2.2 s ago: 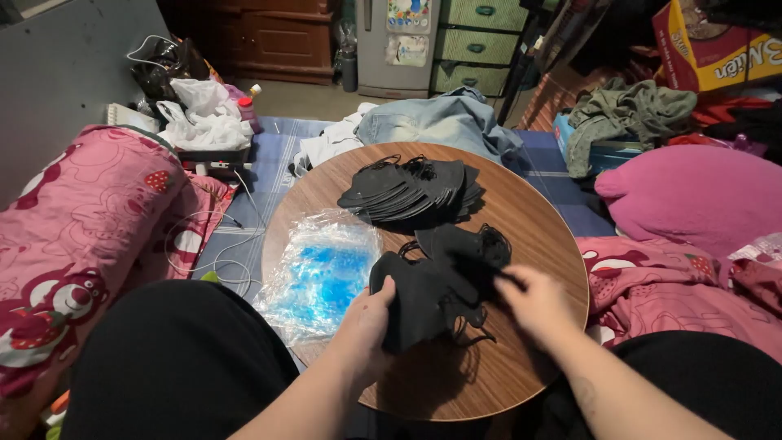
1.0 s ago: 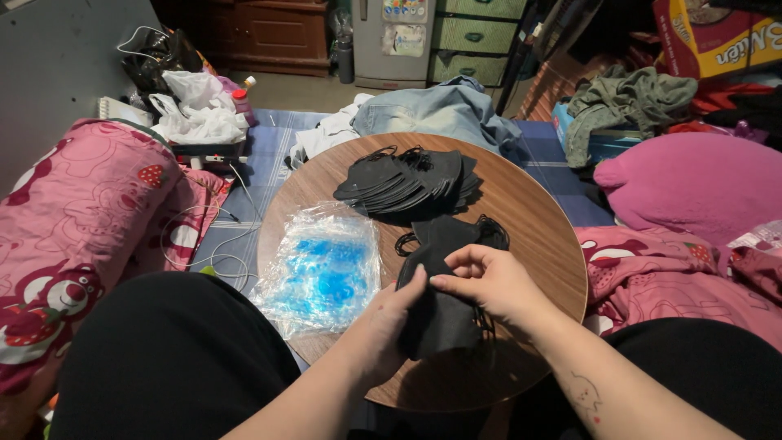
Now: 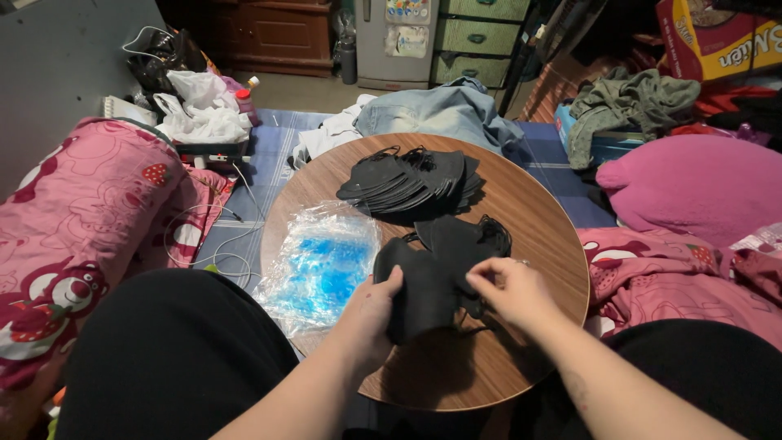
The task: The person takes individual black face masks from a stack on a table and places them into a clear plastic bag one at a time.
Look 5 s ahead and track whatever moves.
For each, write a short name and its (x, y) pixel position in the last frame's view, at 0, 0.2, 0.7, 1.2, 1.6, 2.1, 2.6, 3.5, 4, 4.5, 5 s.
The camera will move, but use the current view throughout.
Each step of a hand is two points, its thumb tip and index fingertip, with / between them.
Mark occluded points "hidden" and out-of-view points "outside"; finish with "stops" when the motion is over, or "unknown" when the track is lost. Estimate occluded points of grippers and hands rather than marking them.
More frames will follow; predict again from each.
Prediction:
bunch of black face masks: (420, 291) (416, 290) (418, 293) (417, 293) (415, 298) (433, 305) (436, 308) (431, 293) (426, 300) stops
black face mask: (461, 249) (461, 249) (461, 249) (466, 249) (448, 285) (438, 302) (438, 308) hidden hidden hidden hidden
black face mask: hidden hidden hidden hidden hidden hidden hidden (459, 246) (459, 246) (459, 246) (472, 226)
left hand: (401, 264)/(411, 267) (396, 263)/(400, 270) (398, 268)/(377, 279) (399, 268)/(372, 281) (415, 272)/(425, 274) (397, 250)/(449, 267) (438, 279)/(441, 287) (410, 265)/(416, 272) (412, 275)/(416, 278) (410, 276)/(384, 285) (412, 275)/(406, 280)
right hand: (470, 279)/(471, 278) (468, 302)/(470, 260) (474, 285)/(471, 265) (492, 248)/(493, 241) (463, 245)/(464, 233) (432, 267)/(439, 264) (431, 270)/(445, 268) (449, 266)/(460, 283) (464, 298)/(465, 262) (484, 290)/(466, 264) (500, 207)/(500, 200)

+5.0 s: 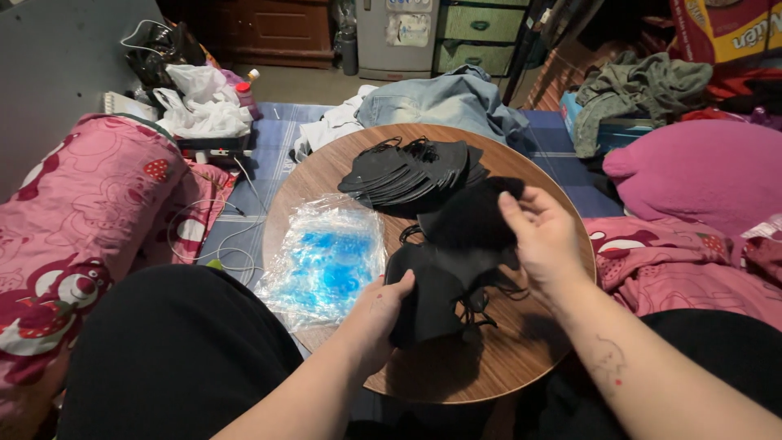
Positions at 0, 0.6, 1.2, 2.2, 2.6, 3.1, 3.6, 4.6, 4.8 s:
bunch of black face masks: (426, 296) (434, 298) (437, 302) (414, 284) (413, 291) (418, 292) (422, 294) (437, 300) (437, 300)
black face mask: (475, 218) (442, 293) (440, 302) hidden hidden hidden hidden hidden hidden
black face mask: hidden hidden hidden (461, 239) (461, 239) (461, 239) (472, 231) (440, 300) (440, 300)
left hand: (414, 268)/(408, 273) (408, 246)/(450, 275) (440, 277)/(439, 278) (395, 261)/(394, 266) (396, 267)/(368, 279) (400, 270)/(371, 281) (407, 271)/(377, 278) (439, 269)/(446, 275) (437, 273)/(437, 277)
right hand: (504, 198)/(503, 190) (431, 262)/(439, 258) (429, 267)/(446, 269) (463, 279)/(469, 247) (452, 302)/(460, 261) (476, 281)/(459, 261) (497, 212)/(493, 216) (432, 269)/(447, 278) (430, 271)/(447, 283)

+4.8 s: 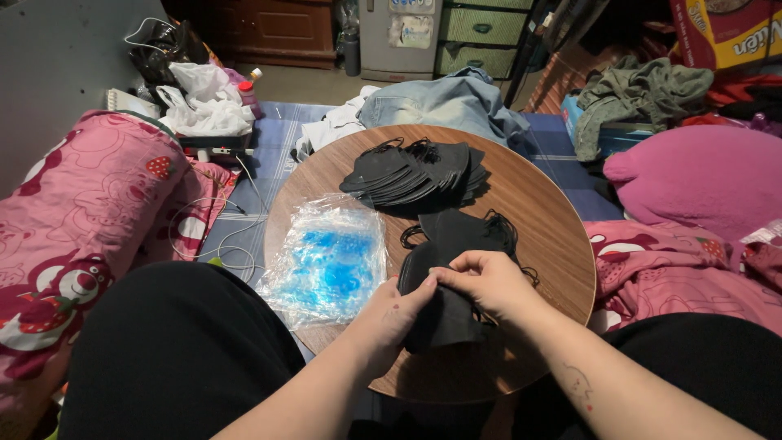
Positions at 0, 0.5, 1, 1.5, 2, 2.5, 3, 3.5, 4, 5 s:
bunch of black face masks: (437, 301) (440, 300) (421, 284) (418, 290) (421, 292) (426, 297) (430, 300) (440, 303) (438, 304) (421, 294)
black face mask: hidden hidden (462, 239) (462, 239) (464, 239) (480, 228) (440, 297) (443, 302) (441, 304) hidden
left hand: (438, 273)/(438, 277) (437, 271)/(442, 278) (402, 257)/(407, 262) (399, 264)/(373, 280) (402, 269)/(374, 281) (410, 275)/(381, 285) (434, 292)/(434, 285) (401, 247)/(442, 274) (437, 280)/(441, 276) (407, 271)/(376, 280)
right hand: (432, 272)/(447, 283) (436, 266)/(436, 278) (462, 265)/(463, 267) (472, 309)/(454, 285) (475, 284)/(467, 266) (501, 223)/(527, 205) (433, 264)/(438, 250) (430, 270)/(436, 257) (429, 265)/(430, 257) (461, 309)/(437, 281)

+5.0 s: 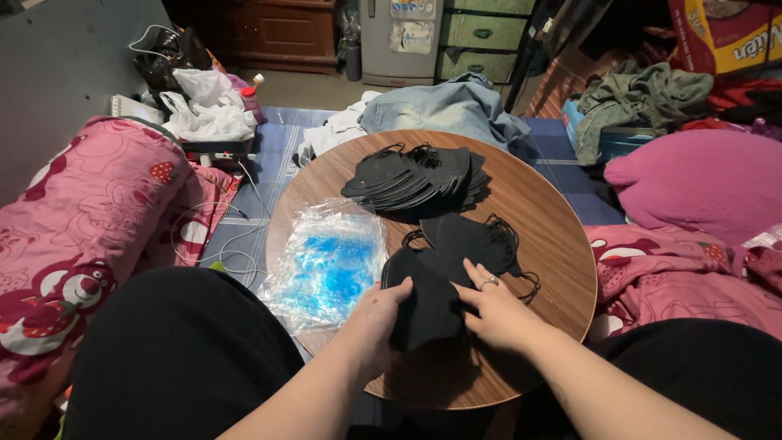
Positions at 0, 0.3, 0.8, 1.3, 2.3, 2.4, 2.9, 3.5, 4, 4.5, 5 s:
bunch of black face masks: (424, 299) (423, 300) (425, 299) (434, 305) (444, 313) (444, 313) (447, 320) (428, 287) (424, 291) (438, 308) (443, 299)
black face mask: (467, 243) (467, 243) (476, 229) (444, 294) (447, 311) (447, 312) (449, 319) hidden hidden hidden hidden
left hand: (410, 276)/(379, 285) (411, 275)/(384, 285) (412, 279)/(382, 286) (434, 281)/(431, 285) (447, 289)/(448, 290) (447, 291)/(449, 288) (453, 301)/(454, 300) (416, 261)/(419, 261) (420, 267)/(422, 269) (439, 270)/(448, 289) (368, 313)/(342, 294)
right hand: (464, 314)/(440, 286) (468, 299)/(448, 278) (502, 237)/(521, 218) (442, 259)/(451, 232) (435, 272)/(440, 253) (435, 273)/(439, 252) (438, 269)/(425, 268) (451, 267)/(446, 239) (429, 347)/(426, 234) (438, 280)/(437, 286) (441, 275)/(445, 276)

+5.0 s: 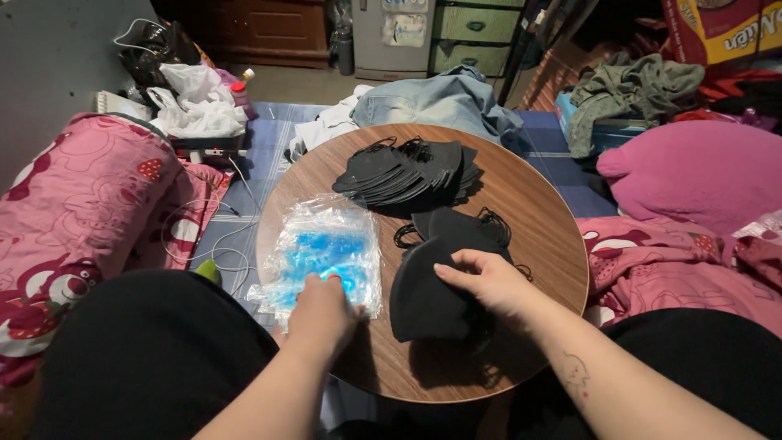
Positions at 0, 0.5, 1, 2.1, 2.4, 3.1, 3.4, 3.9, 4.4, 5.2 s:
bunch of black face masks: (435, 293) (436, 301) (424, 308) (418, 257) (437, 245) (483, 211) (455, 231) (449, 251) (444, 257) (440, 341)
clear plastic bag: (325, 254) (326, 256) (338, 253) (375, 215) (415, 188) (501, 151) (456, 156) (413, 177) (327, 195) (389, 246)
pile of clear plastic bags with blue print: (320, 262) (320, 262) (320, 262) (332, 272) (339, 275) (346, 269) (336, 273) stops
left hand: (361, 308)/(334, 290) (353, 290)/(342, 300) (363, 242)/(359, 255) (356, 292)/(350, 286) (346, 326)/(355, 288) (355, 321)/(353, 298) (375, 240)/(366, 257) (363, 234)/(377, 236) (305, 197)/(311, 197) (397, 276)/(391, 291)
right hand: (433, 270)/(437, 271) (432, 281)/(436, 280) (419, 301)/(422, 285) (429, 237)/(436, 249) (456, 233)/(455, 230) (511, 203)/(504, 197) (481, 212)/(467, 204) (470, 229)/(449, 219) (459, 231)/(444, 231) (428, 315)/(418, 272)

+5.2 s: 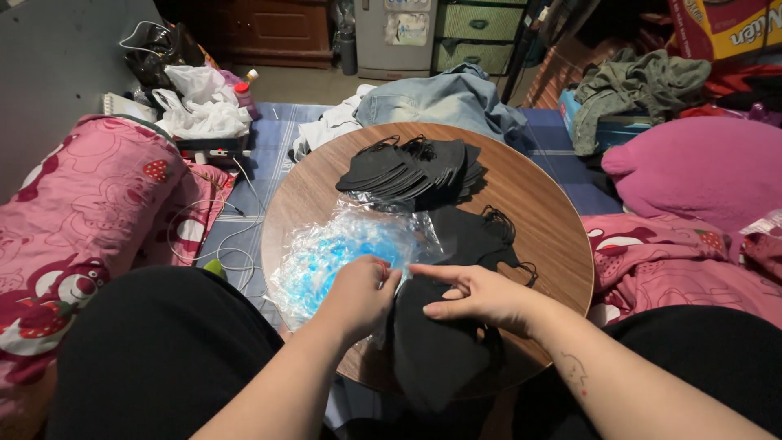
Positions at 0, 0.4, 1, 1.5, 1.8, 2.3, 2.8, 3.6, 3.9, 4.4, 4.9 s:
bunch of black face masks: (442, 339) (446, 342) (438, 297) (436, 279) (437, 276) (431, 266) (432, 239) (440, 259) (441, 278) (427, 266) (429, 256)
clear plastic bag: (391, 244) (396, 245) (393, 245) (402, 240) (402, 237) (411, 239) (428, 233) (445, 261) (449, 278) (434, 266) (437, 245)
left hand: (399, 274)/(393, 289) (402, 274)/(399, 285) (412, 280)/(403, 293) (409, 261)/(410, 260) (411, 254)/(410, 259) (435, 265)/(437, 252) (472, 287)/(483, 271) (379, 233)/(372, 222) (417, 250)/(413, 270) (409, 249)/(408, 258) (399, 244)/(403, 248)
right hand: (430, 312)/(420, 270) (432, 315)/(420, 273) (438, 270)/(439, 277) (433, 257)/(430, 264) (435, 249)/(428, 257) (438, 245)/(434, 250) (459, 237)/(453, 257) (440, 243)/(442, 244) (430, 266)/(441, 268) (482, 242)/(480, 255) (438, 252)/(442, 248)

